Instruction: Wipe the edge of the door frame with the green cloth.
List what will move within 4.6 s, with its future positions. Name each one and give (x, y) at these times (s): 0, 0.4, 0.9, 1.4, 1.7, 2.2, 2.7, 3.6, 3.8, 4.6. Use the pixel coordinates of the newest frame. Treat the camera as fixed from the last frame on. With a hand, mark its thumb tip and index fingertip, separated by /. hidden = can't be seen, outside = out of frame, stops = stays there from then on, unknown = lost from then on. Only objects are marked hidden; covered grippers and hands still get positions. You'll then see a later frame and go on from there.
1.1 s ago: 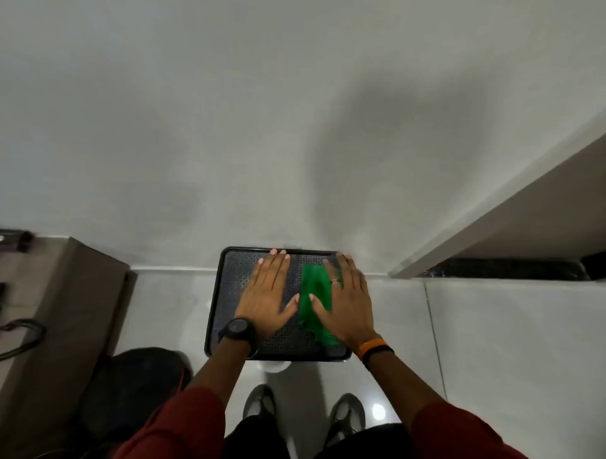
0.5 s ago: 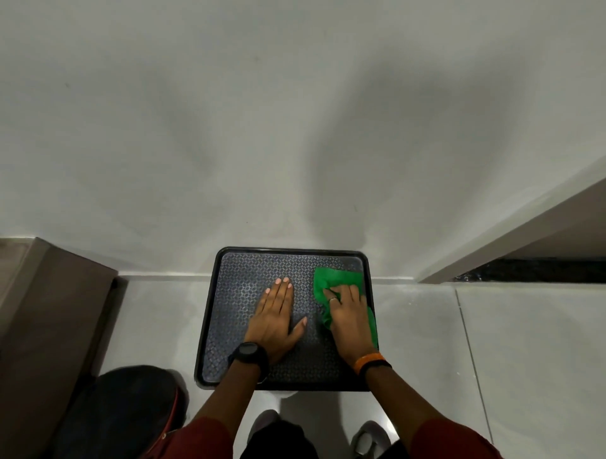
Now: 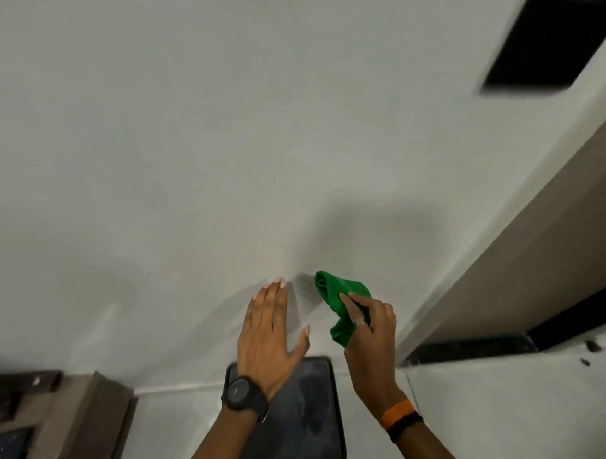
green cloth: (343, 304) hidden hidden hidden hidden hidden hidden outside outside hidden
right hand: (336, 314)/(336, 301) outside unknown

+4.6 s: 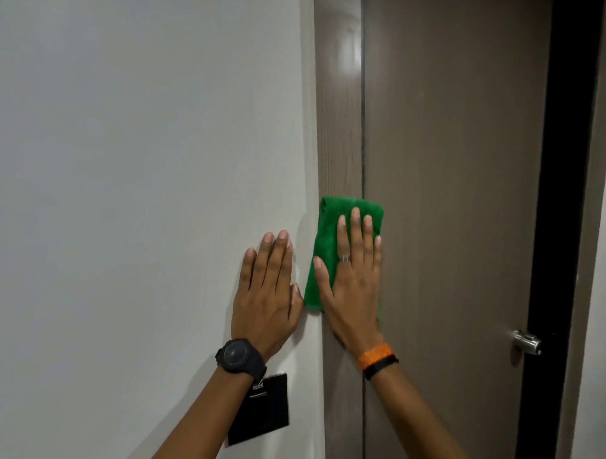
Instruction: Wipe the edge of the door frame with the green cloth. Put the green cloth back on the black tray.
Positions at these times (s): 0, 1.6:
green cloth: (345, 256) outside
left hand: (290, 281)/(282, 239) outside
right hand: (322, 257)/(349, 220) outside

